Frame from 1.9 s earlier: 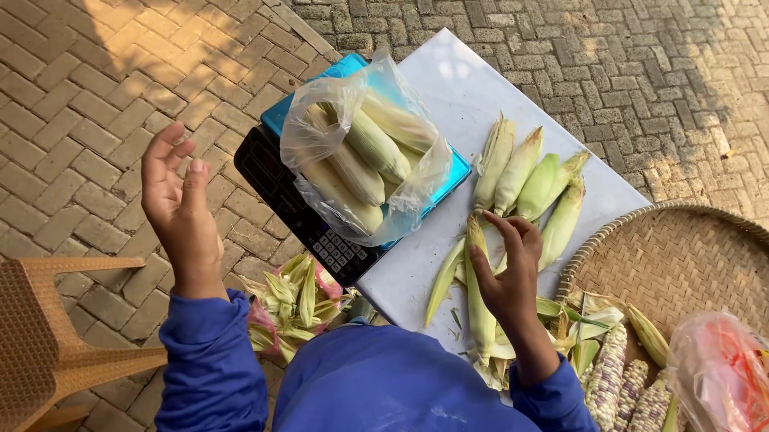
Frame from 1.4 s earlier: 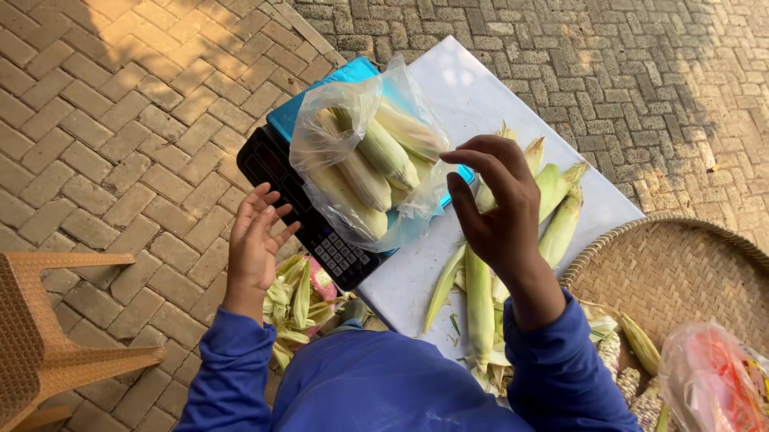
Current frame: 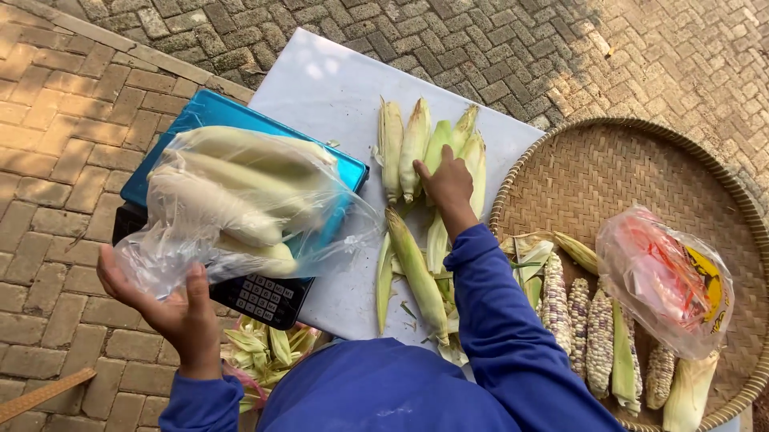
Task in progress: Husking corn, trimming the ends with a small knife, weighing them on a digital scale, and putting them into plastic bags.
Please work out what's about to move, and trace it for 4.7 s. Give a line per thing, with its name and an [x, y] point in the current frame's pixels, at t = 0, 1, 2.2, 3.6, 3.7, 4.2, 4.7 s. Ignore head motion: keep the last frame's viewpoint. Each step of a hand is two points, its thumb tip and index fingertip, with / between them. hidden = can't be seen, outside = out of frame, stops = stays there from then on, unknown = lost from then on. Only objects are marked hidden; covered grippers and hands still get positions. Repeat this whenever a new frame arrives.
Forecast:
clear plastic bag: [234, 206] [230, 218] [215, 199] stops
bright green corn ear: [437, 150] [249, 206] [217, 179] [217, 179] [217, 179] [253, 185] [430, 152]
left hand: [190, 265]/[118, 252] [145, 218]/[123, 166] [52, 352]/[38, 320] [140, 297]/[114, 270] [166, 287]/[141, 257] [206, 278]/[183, 240] [208, 278]/[186, 241]
right hand: [421, 165]/[450, 150] [306, 219]/[290, 178] [304, 222]/[285, 197] [328, 215]/[322, 191] [253, 232]/[240, 201] [308, 208]/[306, 166] [405, 179]/[421, 151]

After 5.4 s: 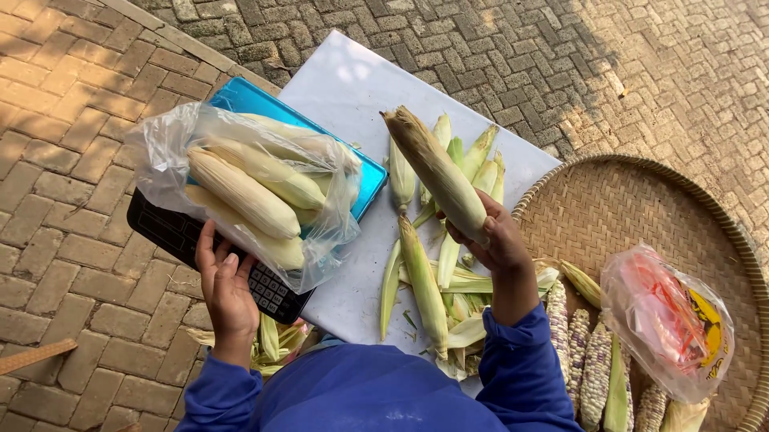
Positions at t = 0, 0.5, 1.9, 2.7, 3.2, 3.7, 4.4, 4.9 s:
pale green corn ear: [437, 144] [437, 144] [437, 144] [437, 144] [437, 144] [437, 144] [433, 149] [464, 174]
brown-tipped corn ear: [437, 175] [482, 164] [505, 186] [457, 214] stops
long yellow-green corn ear: [423, 284] [423, 284] [423, 284] [448, 266] [471, 251] [427, 276] [415, 293] [415, 293]
left hand: [232, 261]/[213, 221] [236, 263]/[214, 223] [222, 251]/[197, 217] [205, 257]/[175, 223] [202, 257]/[171, 224] [200, 263]/[169, 228] [179, 282]/[147, 247] [184, 276]/[152, 239]
right hand: [484, 212]/[453, 185] [471, 196]/[493, 170] [480, 183]/[506, 169] [438, 263]/[441, 244] [456, 259]/[476, 220] [416, 268]/[429, 232] [425, 190]/[424, 157] [551, 177]/[528, 173]

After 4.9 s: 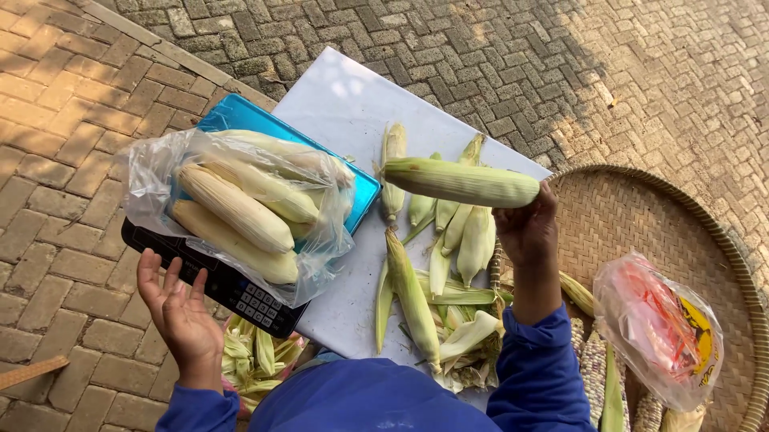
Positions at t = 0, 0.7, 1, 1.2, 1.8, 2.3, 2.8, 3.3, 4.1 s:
pale green corn ear: [460, 182] [236, 188] [245, 182] [245, 182] [245, 182] [252, 175] [483, 203] [454, 190] [445, 201]
left hand: [183, 288]/[150, 252] [221, 288]/[197, 245] [194, 291]/[168, 258] [128, 316]/[93, 294] [93, 329]/[58, 308] [172, 297]/[148, 266] [205, 282]/[175, 247] [241, 261]/[222, 234] [230, 270]/[195, 232]
right hand: [546, 184]/[522, 180] [306, 232]/[290, 200] [348, 234]/[343, 202] [382, 229]/[378, 203] [375, 234]/[365, 214] [301, 223]/[303, 182] [563, 214]/[552, 204] [456, 235]/[466, 231] [273, 235]/[285, 211]

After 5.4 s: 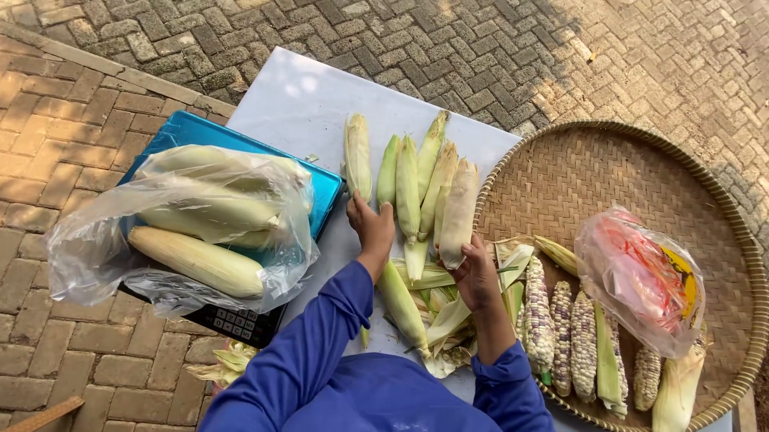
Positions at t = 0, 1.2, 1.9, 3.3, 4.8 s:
corn ear with dry streaked husk: [357, 158] [416, 213] [360, 245] [369, 233] [339, 226]
cream-colored corn ear: [458, 214] [420, 221] stops
large pale yellow-green corn ear: [449, 180] [449, 180] [449, 180] [449, 202] [406, 222]
left hand: [386, 206]/[357, 190] [409, 287]/[395, 250] [328, 271]/[316, 218] [379, 183]/[372, 175] [395, 284]/[395, 246]
right hand: [466, 243]/[456, 225] [444, 236]/[400, 215] [369, 297]/[386, 235] [444, 192]/[456, 171] [409, 249]/[394, 206]

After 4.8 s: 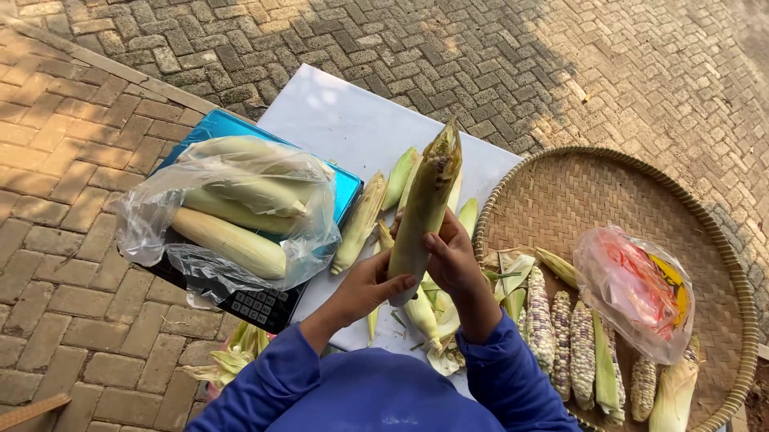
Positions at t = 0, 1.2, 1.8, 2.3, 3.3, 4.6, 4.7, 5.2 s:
clear plastic bag: [231, 216] [221, 231] [201, 237] [201, 237] [229, 206] [213, 219] [219, 218] [212, 222]
large pale yellow-green corn ear: [424, 216] [217, 222] [223, 222] stops
small light green corn ear: [466, 218] [466, 218] [466, 218] [466, 218] [466, 218] [230, 210] [226, 186] [221, 201]
left hand: [409, 277]/[409, 243] [120, 220]/[118, 210] outside outside [147, 246]/[112, 232] [131, 220]/[108, 186] [128, 231]/[97, 195] [53, 294]/[38, 265]
right hand: [427, 239]/[413, 202] [240, 246]/[215, 207] [263, 271]/[244, 235] [287, 268]/[270, 236] [386, 227]/[391, 211] [280, 238]/[272, 197] [260, 219]/[257, 181] [319, 223]/[312, 191]

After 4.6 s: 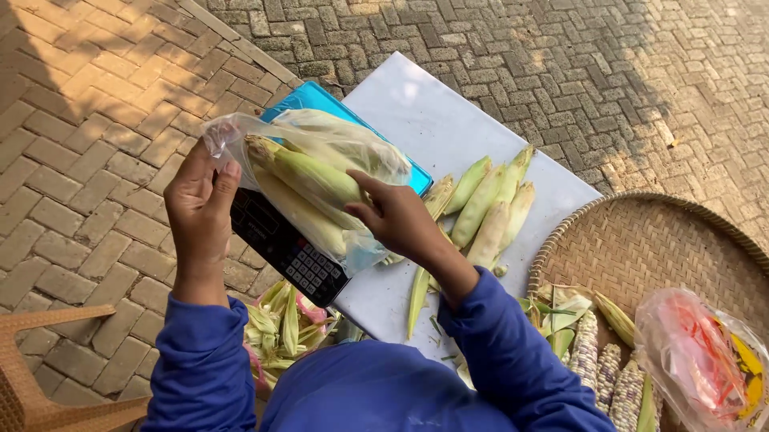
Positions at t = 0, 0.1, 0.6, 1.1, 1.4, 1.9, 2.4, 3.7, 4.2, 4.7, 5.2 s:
brown-tipped corn ear: [518, 214] [518, 214] [518, 214] [518, 214] [518, 214] [518, 214] [518, 214] [534, 234] [418, 231] [312, 170] [306, 164]
small light green corn ear: [315, 175] [315, 152] [316, 165] [316, 165] [316, 165] [340, 163] [513, 250] [509, 283] [509, 283] [509, 283] hidden
left hand: [237, 165]/[225, 130] [232, 175]/[213, 136] [149, 217]/[139, 189] [112, 236]/[107, 211] [114, 239]/[110, 215] [154, 237]/[143, 215] [165, 222]/[158, 197] [162, 227]/[159, 207] [225, 217]/[195, 190] [199, 233]/[189, 205] [131, 243]/[119, 218]
right hand: [352, 212]/[352, 172] [336, 190]/[342, 153] [401, 205]/[404, 173] [424, 217]/[421, 195] [400, 213]/[393, 193] [383, 192]/[394, 200] [499, 268]/[481, 276] [557, 256]/[522, 241] [450, 249]/[434, 217] [332, 204]/[324, 179] [437, 203]/[433, 185]

